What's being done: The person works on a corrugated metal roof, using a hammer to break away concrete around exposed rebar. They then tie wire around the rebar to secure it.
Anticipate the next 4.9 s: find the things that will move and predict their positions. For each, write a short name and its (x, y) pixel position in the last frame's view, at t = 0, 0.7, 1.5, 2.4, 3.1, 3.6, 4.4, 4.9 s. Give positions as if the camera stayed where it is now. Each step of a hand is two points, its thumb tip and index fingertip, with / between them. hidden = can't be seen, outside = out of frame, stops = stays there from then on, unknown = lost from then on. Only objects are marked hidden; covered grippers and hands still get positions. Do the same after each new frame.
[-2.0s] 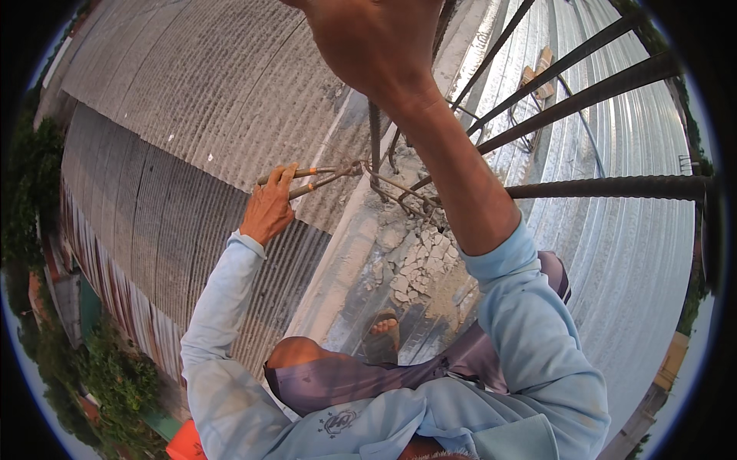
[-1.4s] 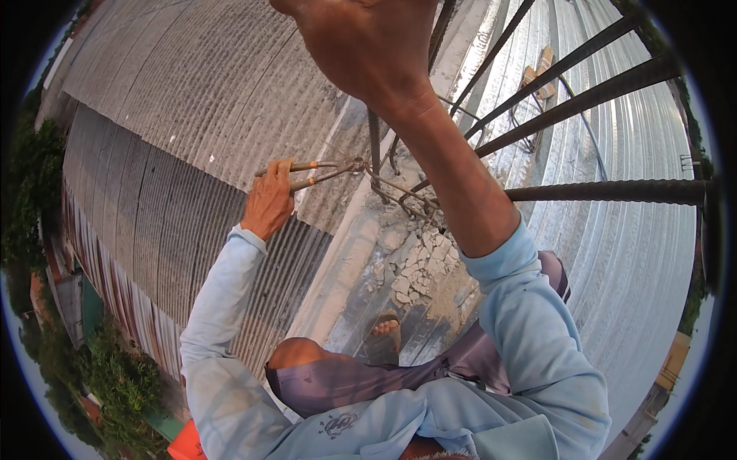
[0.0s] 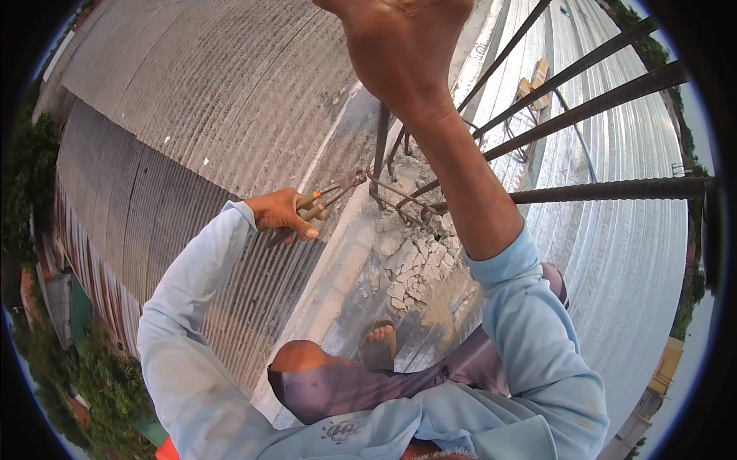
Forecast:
steel pincers with orange-marked handles: (326, 198) (319, 222) (324, 194) (326, 189) (320, 164) (333, 202) (344, 207) (377, 227)
left hand: (318, 239)/(308, 225) (310, 246)/(315, 236) (290, 223)/(321, 200) (309, 216)/(314, 205) (298, 162)/(291, 161) (333, 214)/(310, 205) (356, 236)/(342, 231) (393, 230)/(396, 230)
right hand: outside outside/(374, 2) outside outside outside outside outside outside

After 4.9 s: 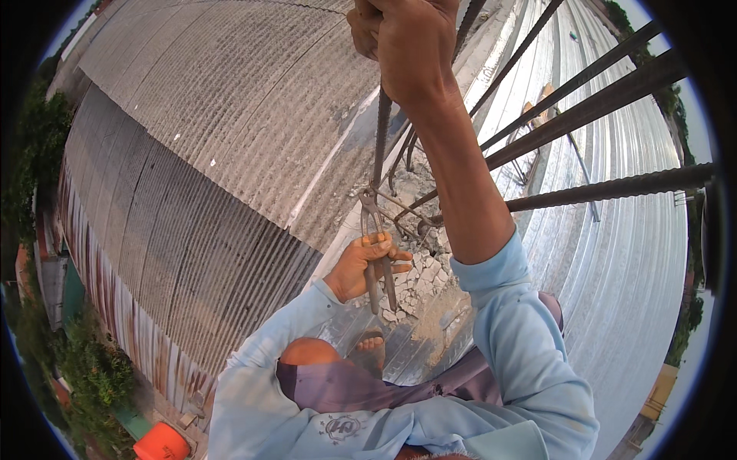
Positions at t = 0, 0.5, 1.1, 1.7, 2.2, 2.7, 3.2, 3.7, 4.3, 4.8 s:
steel pincers with orange-marked handles: (373, 235) (361, 228) (321, 186) (324, 199) (328, 226) (315, 235) (297, 240) (371, 254) (339, 234) (337, 244)
left hand: (389, 239)/(392, 239) (376, 226)/(364, 246) (314, 189)/(306, 180) (324, 213)/(311, 200) (337, 213)/(329, 220) (315, 230)/(314, 241) (295, 250)/(301, 253) (359, 237)/(348, 217) (348, 184)/(359, 176) (310, 173)/(316, 160)
right hand: outside/(353, 3) outside/(362, 7) outside/(366, 8) outside (356, 202)/(372, 185) (361, 195)/(366, 189) (299, 267)/(308, 240) (362, 250)/(341, 258) (332, 233)/(324, 244) (325, 253)/(322, 246)

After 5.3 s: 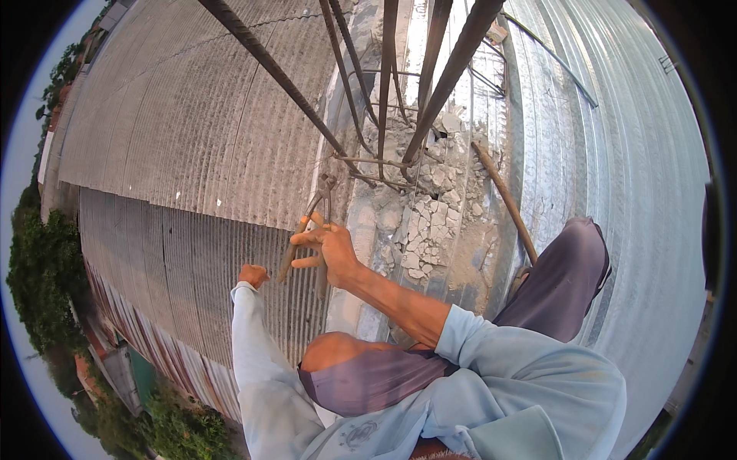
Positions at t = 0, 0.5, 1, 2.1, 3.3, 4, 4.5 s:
steel pincers with orange-marked handles: (313, 216) (303, 194) (320, 193) (323, 195) (319, 213) (313, 194) (311, 179)
left hand: (266, 266)/(264, 261) (289, 145)/(290, 138) (308, 17)/(309, 20) (273, 33)/(290, 77) (339, 185)/(338, 189) (336, 190)/(324, 202) (321, 181)/(310, 191)
right hand: (308, 232)/(304, 221) (293, 203)/(291, 199) (301, 206)/(302, 203) (313, 197)/(307, 209) (314, 232)/(314, 226) (202, 49)/(222, 64) (193, 52)/(216, 82)

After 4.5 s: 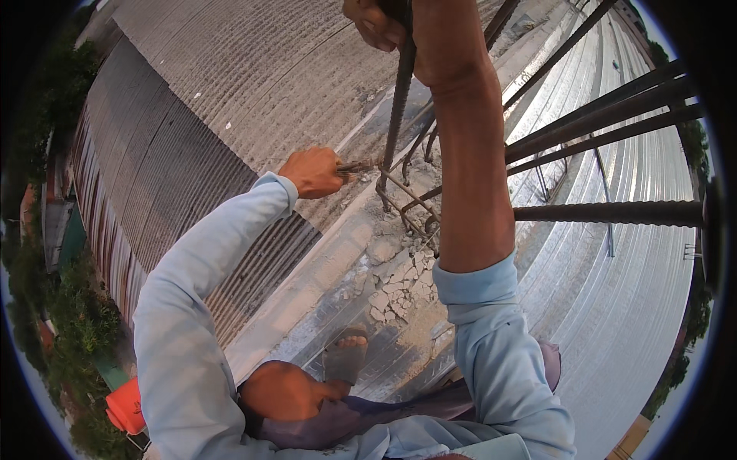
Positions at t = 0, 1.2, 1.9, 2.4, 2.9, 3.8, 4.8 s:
steel pincers with orange-marked handles: (340, 171) (340, 175) (346, 173) (343, 177) (338, 180) (342, 169) (346, 186)
left hand: (349, 180)/(330, 181) (336, 197)/(325, 177) (335, 184)/(333, 180) (330, 192)/(337, 195) (330, 196)/(334, 195) (342, 179)/(326, 173) (337, 191)/(333, 183)
right hand: outside/(357, 4) outside outside outside/(396, 2) outside outside outside

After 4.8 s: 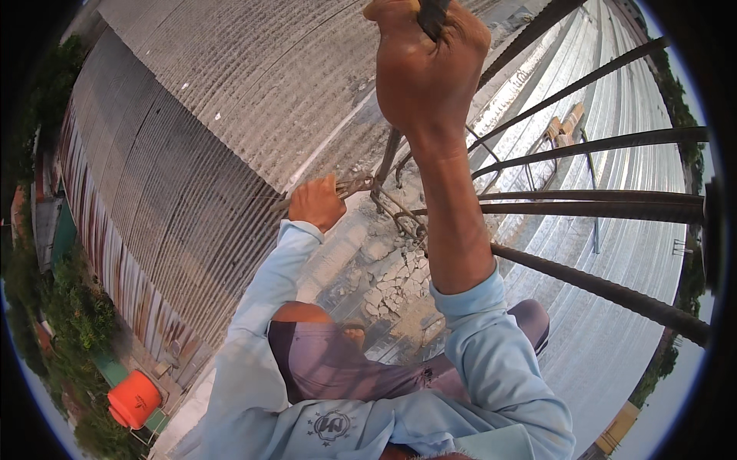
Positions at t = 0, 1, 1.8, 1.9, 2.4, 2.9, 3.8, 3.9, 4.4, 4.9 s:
steel pincers with orange-marked handles: (340, 191) (358, 217) (367, 225) (365, 226) (325, 182) (329, 182) (336, 188) (333, 189) (329, 198) (339, 188)
left hand: (331, 196)/(328, 189) (368, 230)/(346, 226) (385, 225)/(384, 224) (385, 228)/(379, 225) (322, 192)/(323, 176) (321, 181)/(320, 173) (333, 209)/(329, 181) (333, 211)/(330, 181) (334, 188)/(323, 198) (330, 181)/(318, 191)
right hand: (376, 7)/(382, 36) (382, 18)/(393, 47) (377, 20)/(380, 47) (374, 17)/(376, 42) (383, 20)/(391, 45) (399, 18)/(408, 37) (340, 190)/(330, 192) (342, 191)/(329, 192) (336, 200)/(332, 203) (354, 206)/(356, 202)

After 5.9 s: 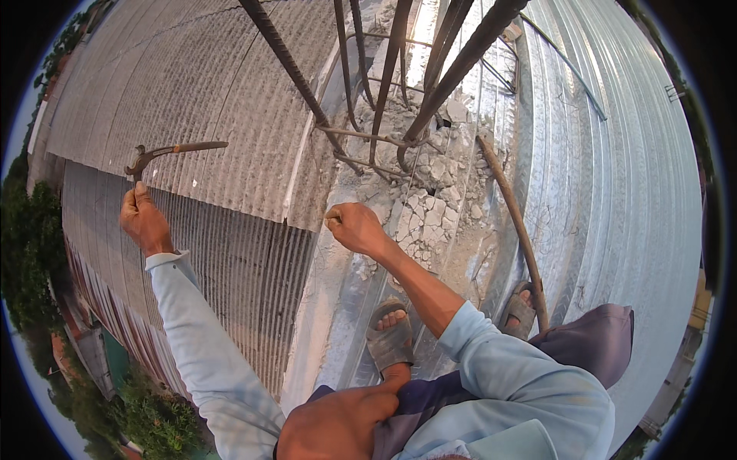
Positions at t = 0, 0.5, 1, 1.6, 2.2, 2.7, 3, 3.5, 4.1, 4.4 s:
steel pincers with orange-marked handles: (150, 161) (314, 213) (336, 204) (291, 174) (297, 177) (294, 174) (288, 180) (300, 169) (291, 181) (291, 183)
left hand: (139, 182)/(152, 196) (297, 195)/(296, 221) (315, 149)/(313, 141) (283, 162)/(289, 148) (282, 165)/(292, 150) (327, 157)/(304, 169) (321, 159)/(306, 172) (329, 152)/(305, 169) (330, 171)/(322, 172) (325, 168)/(322, 164)
right hand: (334, 226)/(331, 222) (298, 245)/(288, 219) (326, 222)/(328, 206) (278, 183)/(277, 175) (285, 192)/(305, 162) (259, 190)/(261, 187) (260, 209)/(275, 198) (251, 223)/(271, 203) (253, 222)/(259, 211) (249, 231)/(248, 222)

